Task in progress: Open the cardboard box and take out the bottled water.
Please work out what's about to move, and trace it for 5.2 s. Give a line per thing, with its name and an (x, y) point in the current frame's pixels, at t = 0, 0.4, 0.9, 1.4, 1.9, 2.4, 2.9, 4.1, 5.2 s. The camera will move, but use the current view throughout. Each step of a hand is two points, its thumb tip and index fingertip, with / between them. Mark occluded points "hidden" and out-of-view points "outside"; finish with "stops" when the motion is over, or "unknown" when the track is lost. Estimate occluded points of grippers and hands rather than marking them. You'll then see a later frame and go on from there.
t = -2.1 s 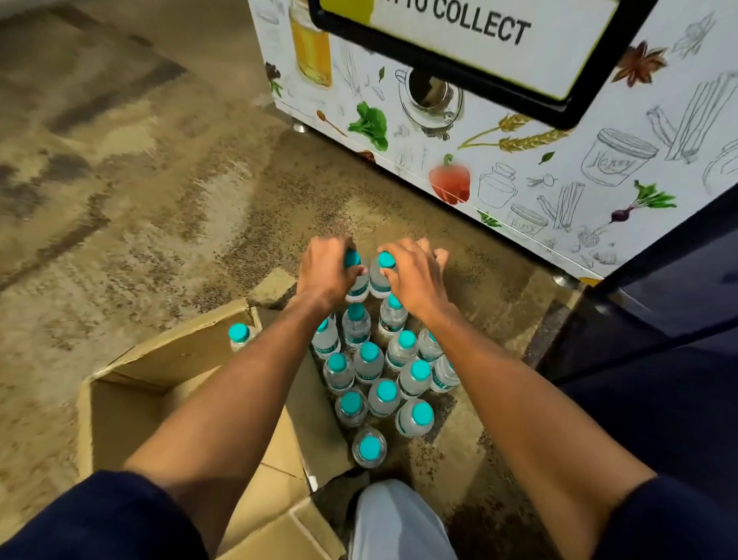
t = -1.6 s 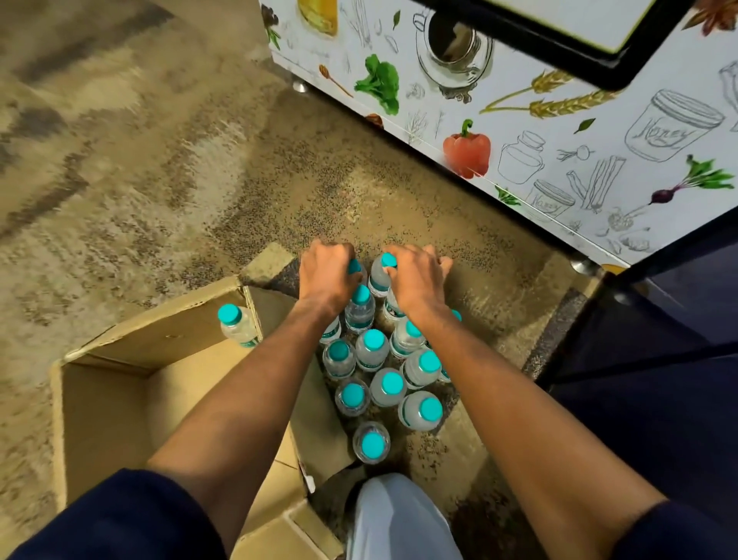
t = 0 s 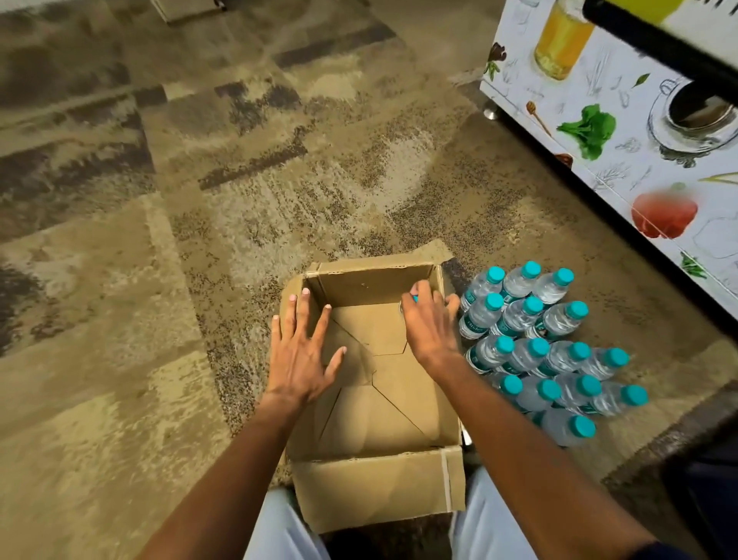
small water bottle with teal cap: (412, 307) (408, 322) (472, 327) (686, 417) (634, 444) (592, 438) stops
left hand: (343, 343)/(321, 304) (354, 348)/(330, 302) (448, 348)/(410, 277) (637, 438)/(585, 328) (606, 454)/(588, 375) (539, 426)/(521, 358) (477, 397)/(452, 332) (378, 301)/(355, 255) outside/(361, 454)
right hand: (420, 316)/(408, 294) (412, 319)/(411, 297) (487, 315)/(493, 293) (727, 390)/outside (655, 436)/(676, 430) (614, 437)/(622, 414) (483, 371)/(501, 329) (391, 279)/(412, 243) outside/(503, 466)

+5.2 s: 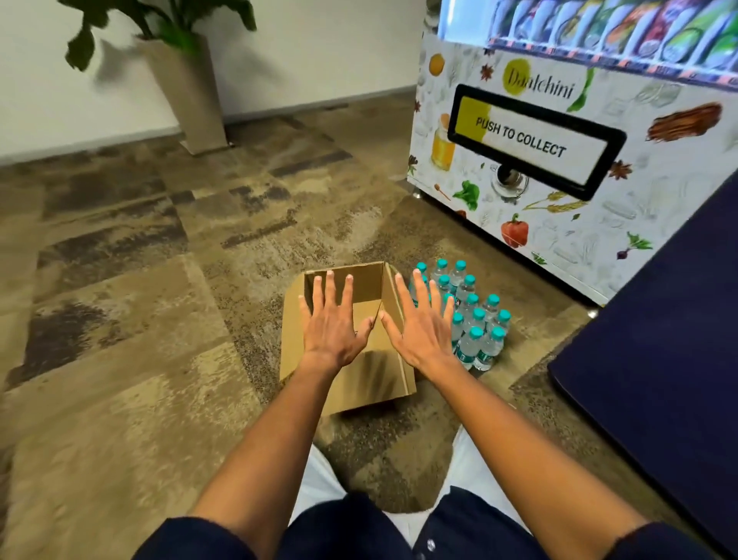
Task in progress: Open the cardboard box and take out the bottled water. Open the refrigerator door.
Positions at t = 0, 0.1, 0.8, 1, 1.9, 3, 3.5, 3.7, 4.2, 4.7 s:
left hand: (373, 314)/(346, 272) (382, 321)/(356, 279) (392, 340)/(376, 301) (386, 348)/(367, 310) (401, 271)/(374, 206) unknown
right hand: (382, 312)/(401, 276) (390, 324)/(409, 287) (391, 332)/(404, 293) (388, 336)/(403, 299) (397, 251)/(426, 205) unknown

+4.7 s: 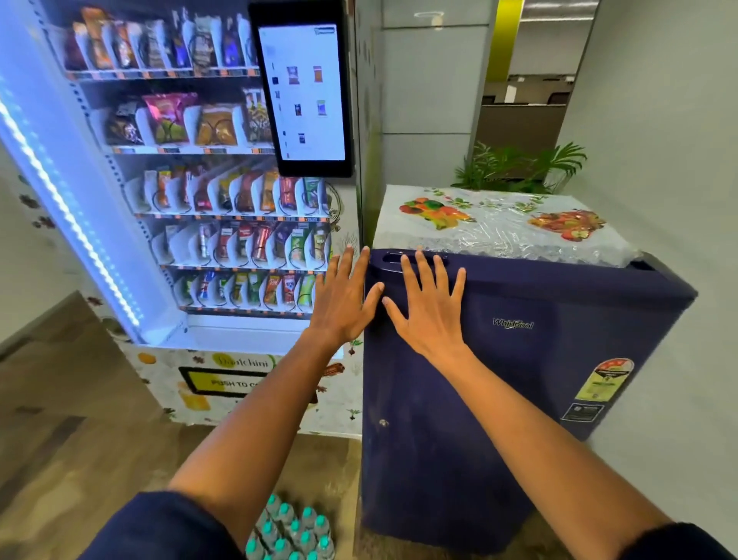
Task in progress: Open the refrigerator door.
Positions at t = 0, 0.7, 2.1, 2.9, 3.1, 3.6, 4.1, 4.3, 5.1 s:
dark blue refrigerator door: (496, 393) (468, 372) (524, 546) outside outside outside outside (708, 557) (708, 527)
left hand: (380, 283)/(363, 249) (373, 244)/(376, 261) (464, 441)/(450, 448) outside outside outside outside outside outside
right hand: (389, 298)/(409, 259) (379, 281)/(412, 265) (507, 449)/(512, 440) outside outside outside outside outside outside

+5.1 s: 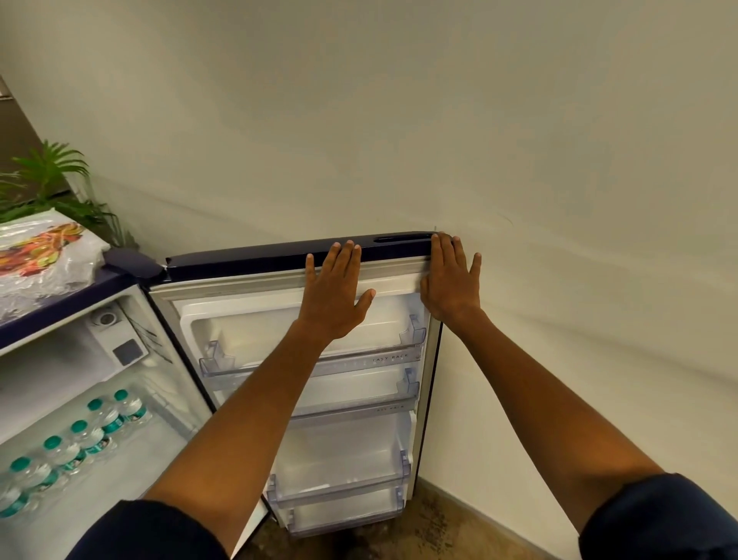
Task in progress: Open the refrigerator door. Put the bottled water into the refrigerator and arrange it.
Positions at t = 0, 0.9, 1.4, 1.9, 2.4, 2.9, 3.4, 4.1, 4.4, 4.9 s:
dark blue refrigerator door: (323, 387) (329, 386) (246, 486) stops
left hand: (372, 289)/(356, 248) (358, 311)/(337, 271) (253, 421)/(214, 385) (124, 559)/(70, 535) outside outside (80, 548)/(51, 539) (73, 524)/(28, 525) stops
right hand: (427, 273)/(439, 236) (402, 289)/(419, 253) (291, 391)/(299, 344) (173, 494)/(171, 435) (82, 517)/(87, 457) (89, 524)/(91, 475) (96, 526)/(96, 489) (87, 519)/(89, 477) (88, 514)/(91, 473) (87, 513)/(92, 472)

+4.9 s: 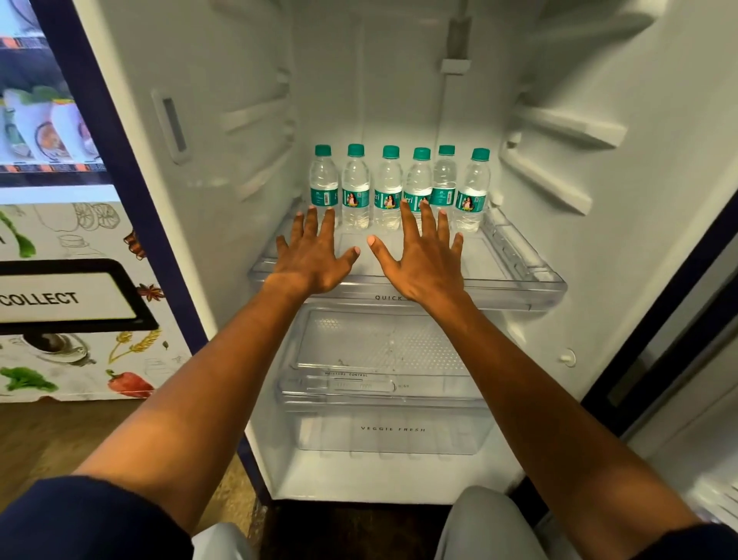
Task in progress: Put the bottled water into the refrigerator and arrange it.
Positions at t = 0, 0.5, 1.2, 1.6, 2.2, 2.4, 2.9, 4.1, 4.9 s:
small Bisleri water bottle: (324, 184) (324, 184) (324, 184) (324, 184) (327, 190) (326, 196) (316, 218) (302, 233) (295, 235)
small Bisleri water bottle: (356, 187) (356, 187) (356, 187) (356, 187) (353, 192) (355, 195) (350, 221) (345, 235) (339, 236)
left hand: (356, 246)/(327, 204) (356, 248)/(324, 204) (355, 245)/(321, 200) (337, 213)/(309, 174) (320, 165)/(333, 144) (325, 165)/(337, 148) (319, 177)/(320, 162) (312, 193)/(314, 189) (322, 180)/(299, 190)
right hand: (373, 239)/(407, 200) (373, 243)/(408, 203) (370, 243)/(407, 201) (361, 216)/(389, 171) (346, 157)/(352, 136) (345, 160)/(355, 144) (339, 178)/(341, 138) (335, 203)/(332, 167) (327, 195)/(324, 172)

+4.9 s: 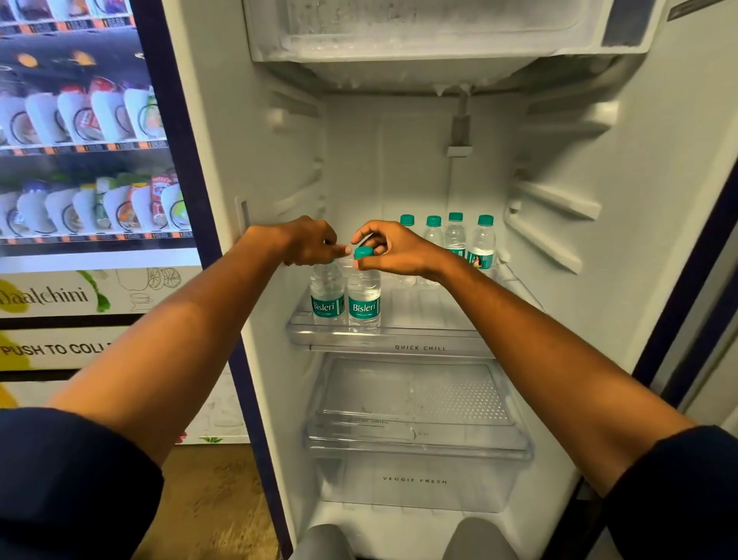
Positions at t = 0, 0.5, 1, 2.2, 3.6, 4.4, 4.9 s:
small Bisleri water bottle: (405, 248) (405, 248) (407, 253) (404, 285) (404, 291) stops
small Bisleri water bottle: (432, 248) (432, 248) (431, 253) (437, 284) (437, 292) stops
small Bisleri water bottle: (454, 240) (454, 240) (454, 240) (454, 240) (454, 240) (455, 250) (450, 256)
left hand: (351, 249)/(331, 255) (400, 226)/(391, 217) (405, 235)/(421, 215) (414, 250)/(414, 237) (443, 225)/(444, 210) (453, 230)/(466, 213) (452, 228)/(453, 218)
right hand: (355, 261)/(353, 242) (442, 243)/(438, 217) (424, 227)/(435, 212) (436, 254)/(439, 220) (481, 233)/(488, 216) (475, 226)/(489, 217) (484, 232)/(496, 212)

